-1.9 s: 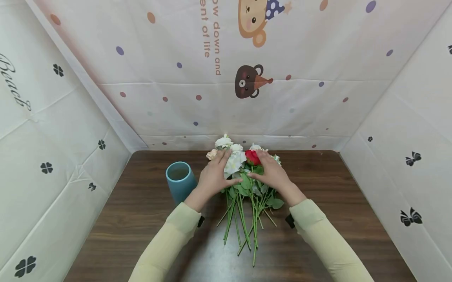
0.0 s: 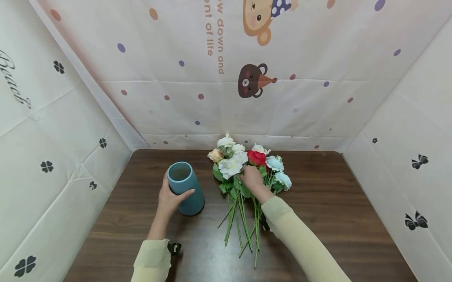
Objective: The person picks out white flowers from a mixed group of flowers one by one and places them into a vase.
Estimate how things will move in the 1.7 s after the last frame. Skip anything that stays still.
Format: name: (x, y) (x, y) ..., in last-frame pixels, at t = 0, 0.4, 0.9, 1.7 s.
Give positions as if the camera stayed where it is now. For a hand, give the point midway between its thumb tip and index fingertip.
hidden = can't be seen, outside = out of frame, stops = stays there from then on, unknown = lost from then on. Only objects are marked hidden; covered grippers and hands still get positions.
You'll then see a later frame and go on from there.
white iris flower: (232, 164) (232, 165) (232, 160) (239, 143)
right hand: (242, 177) (244, 178) (244, 172) (247, 156)

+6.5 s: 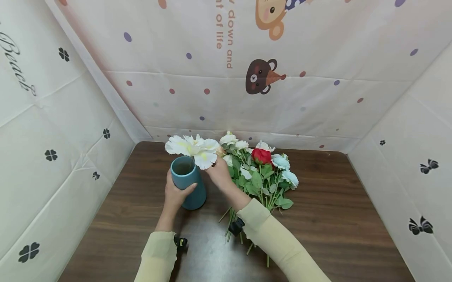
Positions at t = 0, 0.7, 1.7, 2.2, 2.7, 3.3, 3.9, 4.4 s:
white peony stem with two blooms and a bud: (228, 139) (228, 139) (230, 139) (229, 139) (231, 133) (234, 119) (244, 114) (264, 115)
right hand: (203, 160) (248, 162) (254, 169) (253, 168) (255, 165) (250, 154) (253, 145) (262, 142)

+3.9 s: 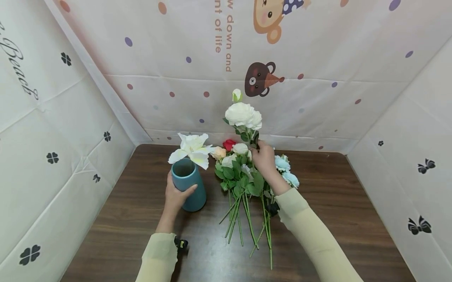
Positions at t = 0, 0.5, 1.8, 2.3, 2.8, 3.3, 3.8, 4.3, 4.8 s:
white peony stem with two blooms and a bud: (243, 116) (262, 117) (312, 157) (261, 148) (230, 142) (213, 127) (197, 140) (199, 135) (205, 140)
right hand: (252, 147) (261, 143) (240, 153) unknown

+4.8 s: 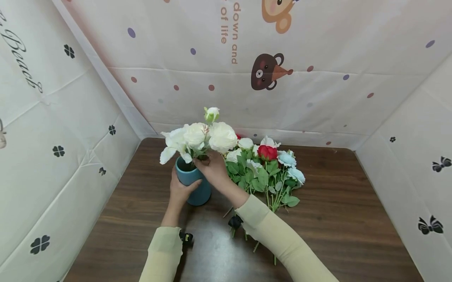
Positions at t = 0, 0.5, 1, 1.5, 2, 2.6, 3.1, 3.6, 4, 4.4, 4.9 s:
white rose with leafy stem: (245, 143) (245, 143) (245, 143) (245, 143) (245, 143) (247, 137) (251, 122) (255, 109) (252, 116) (256, 121) (259, 110)
right hand: (195, 155) (204, 158) (242, 167) (252, 174) (253, 173) (254, 169) (252, 156) (254, 146) (255, 150) (257, 156) (259, 148)

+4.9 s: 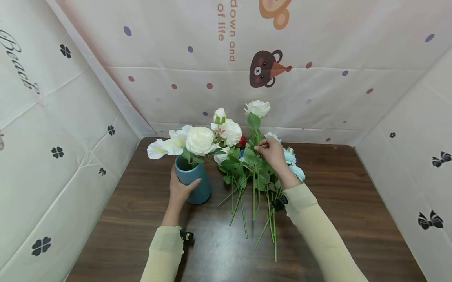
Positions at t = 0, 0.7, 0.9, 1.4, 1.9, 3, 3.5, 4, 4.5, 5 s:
white rose with leafy stem: (258, 108) (267, 96) (268, 95) (269, 91) (285, 83) (401, 110) (381, 133) (302, 124) (244, 133) (231, 138)
right hand: (259, 146) (265, 136) (266, 134) (267, 129) (274, 124) (293, 136) (270, 143) (232, 146) (215, 146) (208, 149)

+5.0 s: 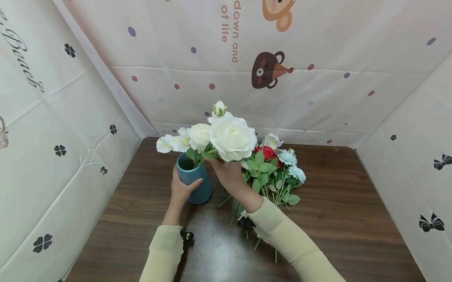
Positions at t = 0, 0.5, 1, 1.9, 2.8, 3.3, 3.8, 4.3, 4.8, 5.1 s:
white rose with leafy stem: (232, 138) (230, 139) (218, 144) stops
white rose with leafy stem: (244, 215) (244, 215) (244, 215) (251, 215) (252, 195) (258, 182) (265, 168) (249, 212) stops
right hand: (210, 149) (210, 149) (234, 164) (259, 200) (258, 178) unknown

